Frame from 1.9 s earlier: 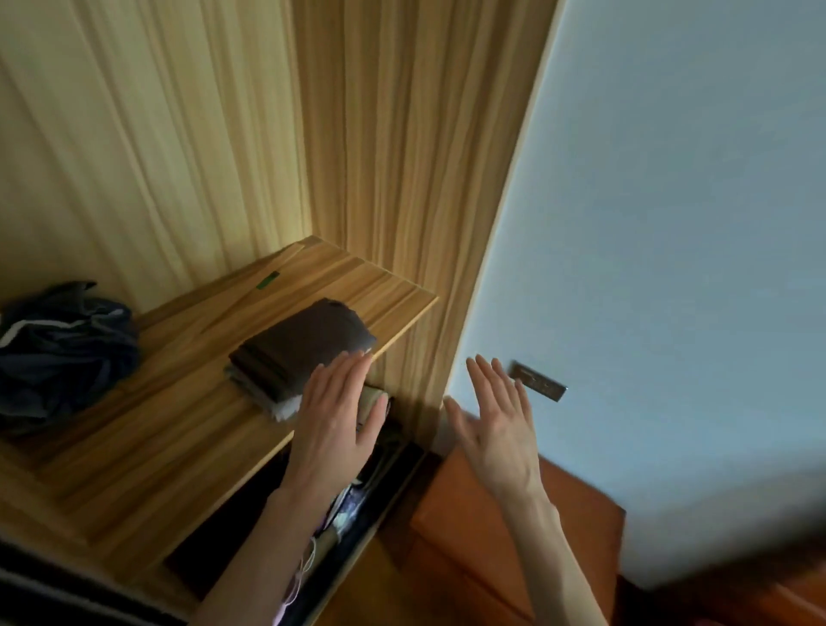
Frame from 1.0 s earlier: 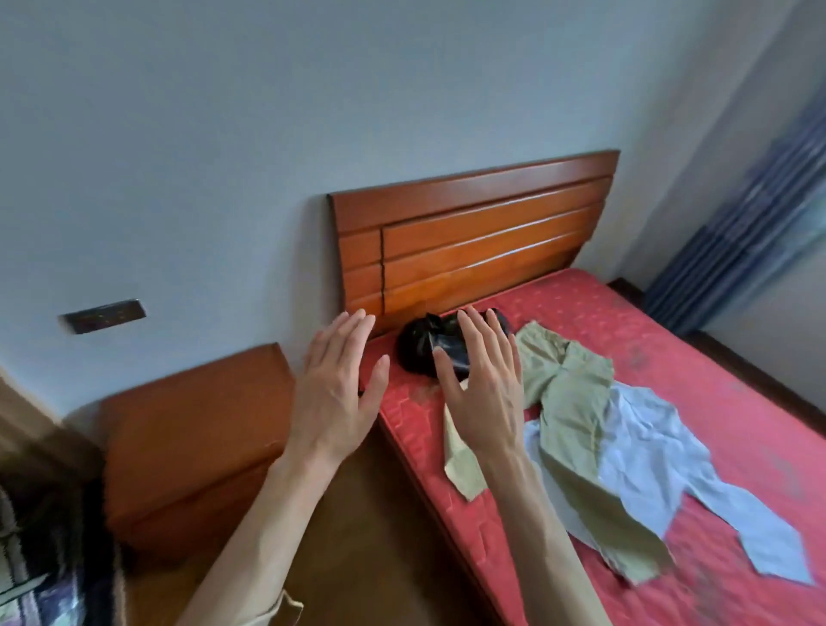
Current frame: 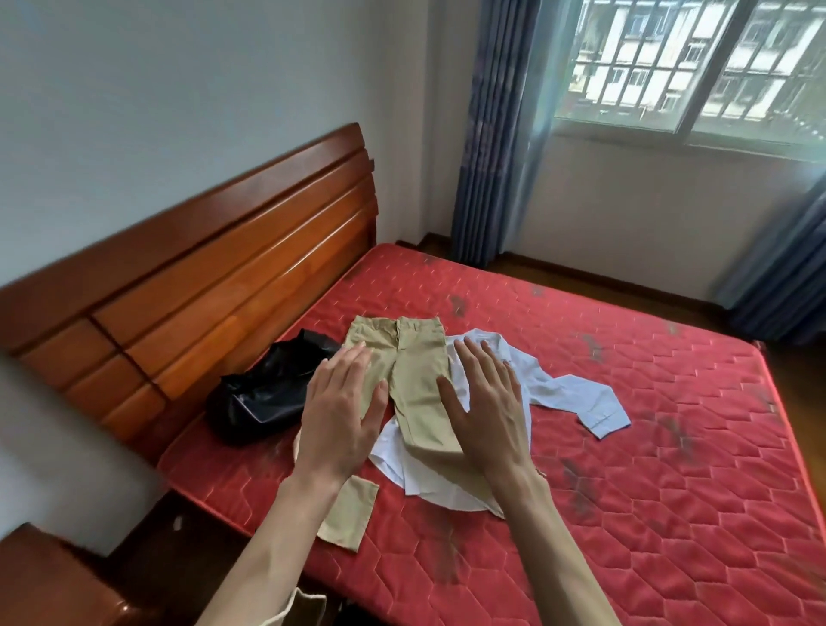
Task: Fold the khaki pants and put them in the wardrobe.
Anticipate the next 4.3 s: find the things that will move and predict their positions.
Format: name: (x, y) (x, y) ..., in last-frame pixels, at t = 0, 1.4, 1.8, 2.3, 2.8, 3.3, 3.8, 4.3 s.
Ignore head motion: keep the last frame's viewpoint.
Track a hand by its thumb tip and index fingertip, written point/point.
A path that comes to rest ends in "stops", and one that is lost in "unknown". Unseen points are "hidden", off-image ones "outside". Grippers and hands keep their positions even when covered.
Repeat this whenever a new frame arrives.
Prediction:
khaki pants: (416, 387) (416, 387) (416, 387) (416, 387) (396, 374) (403, 341) (434, 305) (516, 303)
left hand: (383, 382)/(371, 351) (372, 282)/(369, 273) (373, 321)/(370, 312) (367, 335)/(364, 330) (364, 327)/(349, 323) (384, 297)/(381, 302) (419, 251)/(409, 255) (538, 229)/(537, 234)
right hand: (446, 377)/(460, 343) (406, 276)/(416, 266) (408, 315)/(415, 303) (422, 337)/(429, 329) (425, 323)/(433, 323) (431, 300)/(437, 309) (462, 255)/(467, 272) (536, 254)/(539, 244)

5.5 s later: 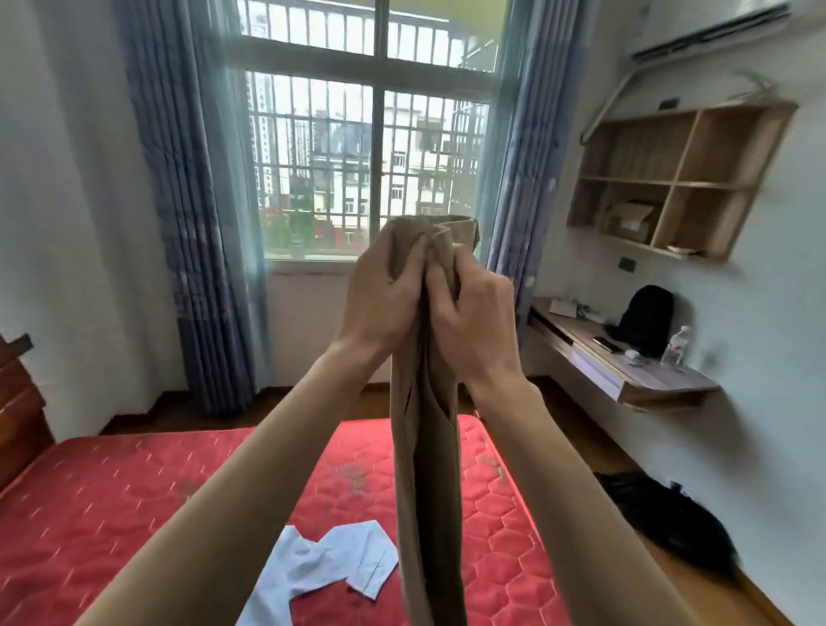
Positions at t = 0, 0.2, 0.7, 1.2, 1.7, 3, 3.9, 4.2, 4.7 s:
khaki pants: (429, 439) (476, 436) (492, 412) (468, 421) (486, 443) (465, 312) outside outside outside
left hand: (426, 240)/(432, 241) (459, 277)/(465, 290) (455, 275)/(448, 283) (435, 295)/(411, 295) (484, 321)/(455, 332) (420, 263)/(413, 267) outside outside outside
right hand: (428, 257)/(429, 272) (489, 291)/(452, 285) (525, 298)/(539, 276) (498, 297)/(497, 303) (552, 367)/(536, 361) (497, 263)/(487, 261) outside outside outside

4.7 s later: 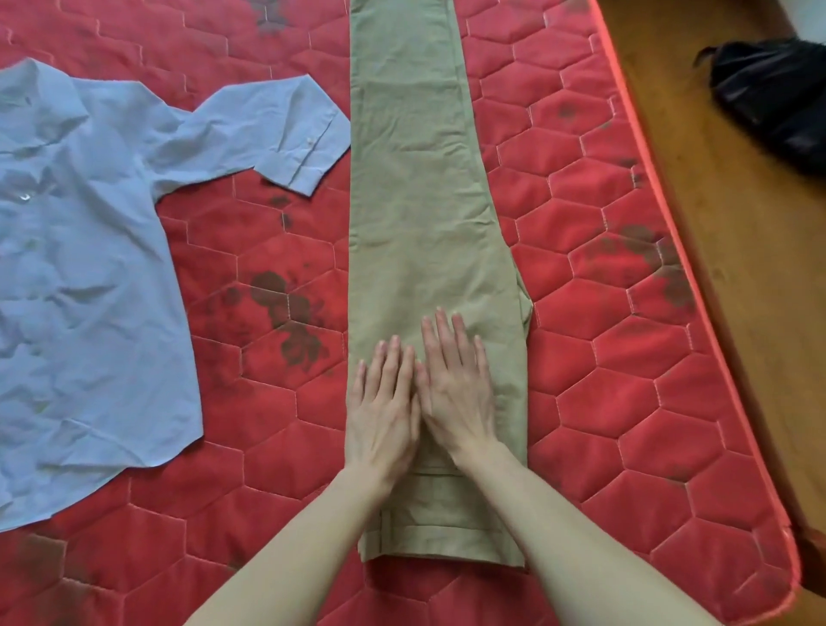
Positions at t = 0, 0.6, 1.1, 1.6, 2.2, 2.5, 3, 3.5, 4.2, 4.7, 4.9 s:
khaki pants: (429, 284) (429, 284) (429, 284) (429, 284) (437, 321) (434, 311) (431, 302) (432, 290) (432, 280) stops
left hand: (410, 391)/(402, 349) (416, 409)/(422, 365) (350, 492)/(400, 447) (370, 473)/(420, 444) (398, 504)/(423, 465) (385, 453)/(382, 477) (372, 431)/(376, 427) (375, 416)/(356, 394) (430, 429)/(419, 373) (410, 473)/(413, 394) (366, 486)/(401, 403)
right hand: (424, 360)/(432, 321) (452, 397)/(460, 354) (503, 482)/(474, 425) (511, 474)/(468, 446) (519, 502)/(488, 496) (490, 446)/(508, 428) (504, 392)/(511, 416) (498, 384)/(509, 395) (448, 411)/(463, 361) (461, 444)/(476, 371) (501, 477)/(480, 390)

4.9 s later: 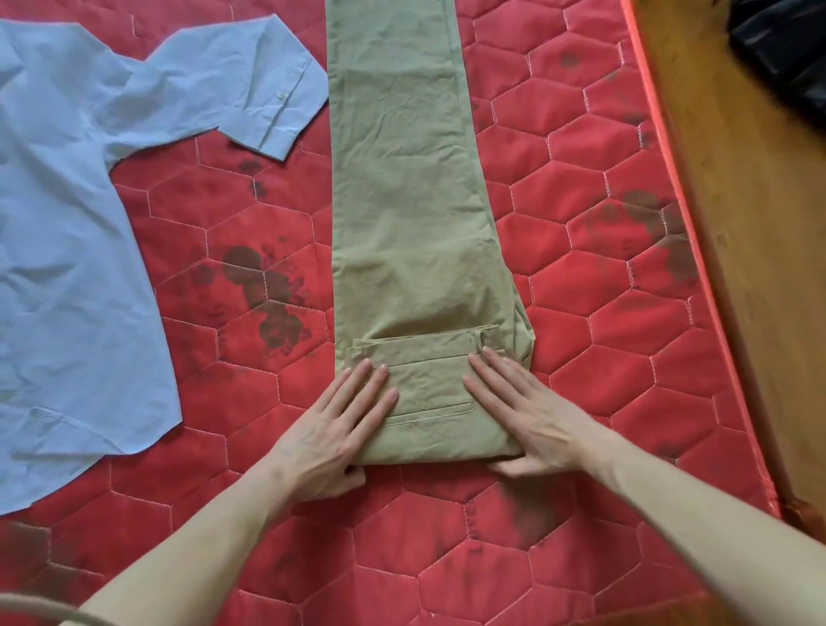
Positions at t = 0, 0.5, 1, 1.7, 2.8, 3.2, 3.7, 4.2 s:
khaki pants: (419, 258) (416, 248) (407, 287) (407, 267) (407, 252) (407, 252) (407, 252) (406, 259)
left hand: (352, 470)/(387, 386) (347, 460)/(381, 399) (327, 490)/(347, 472) (356, 392)/(332, 350) (406, 375)/(397, 325) (409, 384)/(399, 326) (374, 448)/(405, 359) (361, 421)/(387, 372)
right hand: (490, 459)/(469, 372) (499, 467)/(479, 395) (524, 479)/(522, 445) (496, 364)/(503, 368) (434, 358)/(451, 311) (435, 353)/(465, 303) (443, 417)/(470, 338) (494, 432)/(477, 372)

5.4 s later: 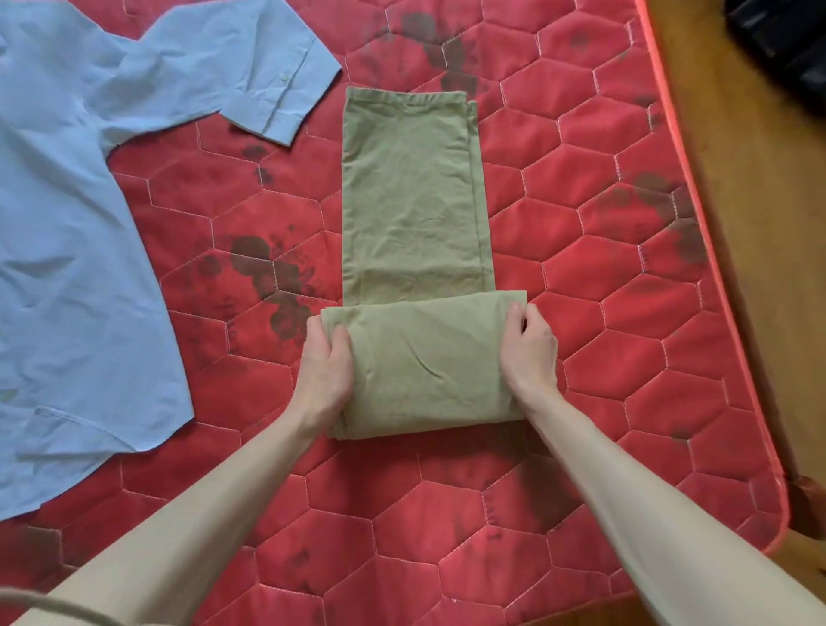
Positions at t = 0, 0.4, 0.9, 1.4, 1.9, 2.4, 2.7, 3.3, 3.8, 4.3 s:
khaki pants: (423, 303) (425, 293) (424, 288) (424, 288) (430, 306) (431, 333) (439, 320) stops
left hand: (338, 328)/(344, 332) (342, 318)/(334, 318) (393, 377)/(388, 323) (344, 428)/(382, 363) (359, 428)/(386, 373) (349, 332)/(346, 326) (385, 311)/(357, 299) (411, 386)/(408, 325) (378, 418)/(398, 332) (396, 388)/(407, 330)
right hand: (520, 306)/(513, 330) (491, 318)/(512, 286) (446, 372)/(455, 325) (488, 434)/(461, 353) (500, 426)/(490, 370) (515, 353)/(520, 335) (508, 333)/(536, 330) (474, 339)/(494, 295) (456, 401)/(481, 321) (486, 410)/(484, 333)

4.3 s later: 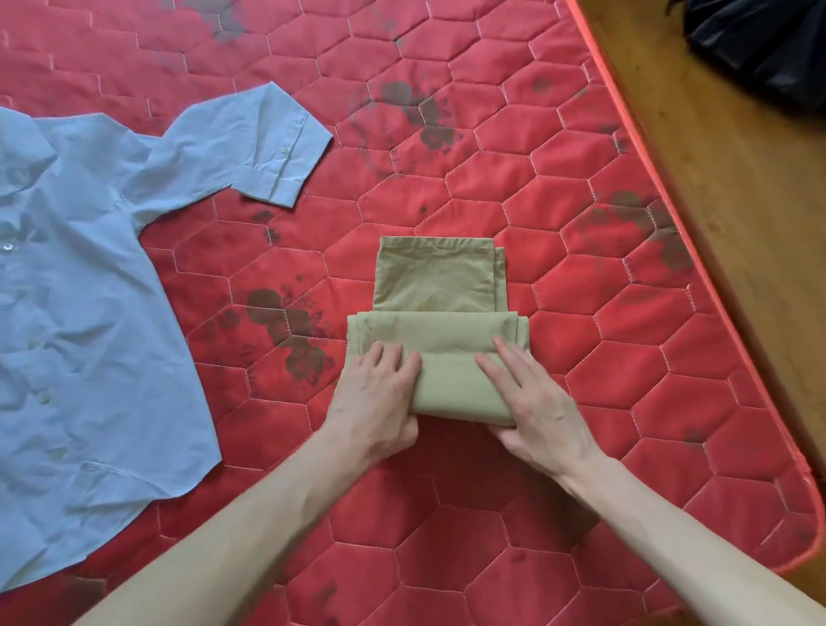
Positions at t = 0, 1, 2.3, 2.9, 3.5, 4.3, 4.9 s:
khaki pants: (439, 342) (438, 310) (396, 268) hidden hidden hidden hidden
left hand: (403, 415)/(410, 360) (401, 311)/(357, 305) (321, 292)/(306, 269) unknown
right hand: (493, 430)/(482, 356) (505, 292)/(504, 316) (502, 186)/(529, 131) unknown

